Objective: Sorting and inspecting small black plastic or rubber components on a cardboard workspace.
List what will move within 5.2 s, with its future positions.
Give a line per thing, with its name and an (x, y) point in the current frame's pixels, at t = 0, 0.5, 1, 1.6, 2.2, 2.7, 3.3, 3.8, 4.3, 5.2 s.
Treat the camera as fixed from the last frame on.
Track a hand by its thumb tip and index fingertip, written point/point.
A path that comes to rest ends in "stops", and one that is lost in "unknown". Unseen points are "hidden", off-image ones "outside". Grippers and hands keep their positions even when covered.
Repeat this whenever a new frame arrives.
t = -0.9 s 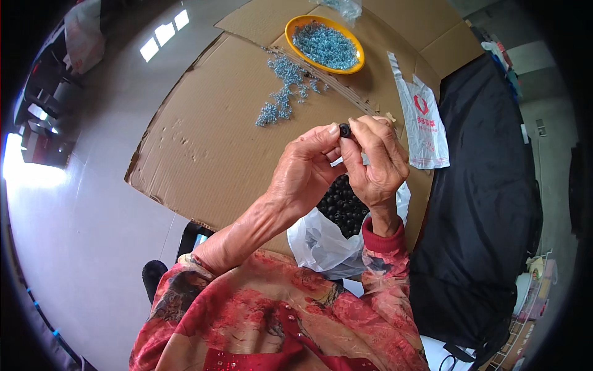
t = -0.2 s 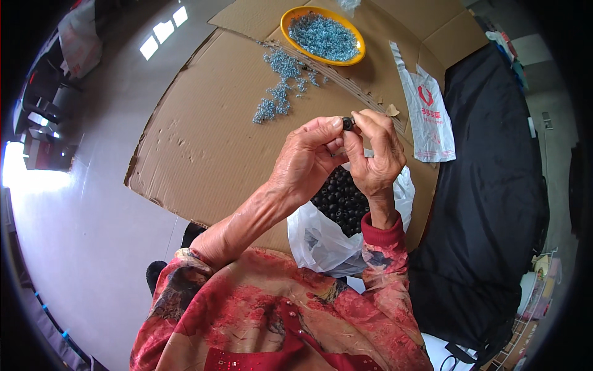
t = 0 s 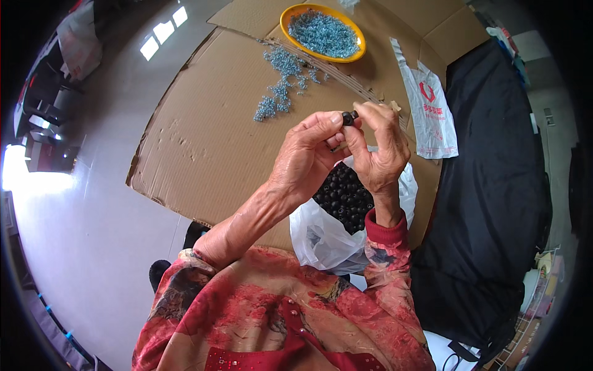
small round black component: (348, 119) (353, 128) (348, 134) hidden hidden hidden hidden hidden hidden hidden
left hand: (334, 112)/(344, 120) (338, 120)/(347, 123) (323, 116)/(332, 118) (275, 181)/(276, 169) (284, 183)/(285, 175) (278, 167)/(278, 157) (299, 187)/(298, 151) (302, 171)/(308, 144) (333, 130)/(329, 111) (297, 118)/(293, 102)
right hand: (347, 126)/(360, 109) (353, 132)/(366, 113) (350, 141)/(358, 128) (308, 167)/(308, 163) (300, 171)/(300, 168) (320, 142)/(321, 137) (345, 166)/(355, 144) (346, 179)/(349, 177) (357, 126)/(349, 122) (346, 54)/(342, 55)

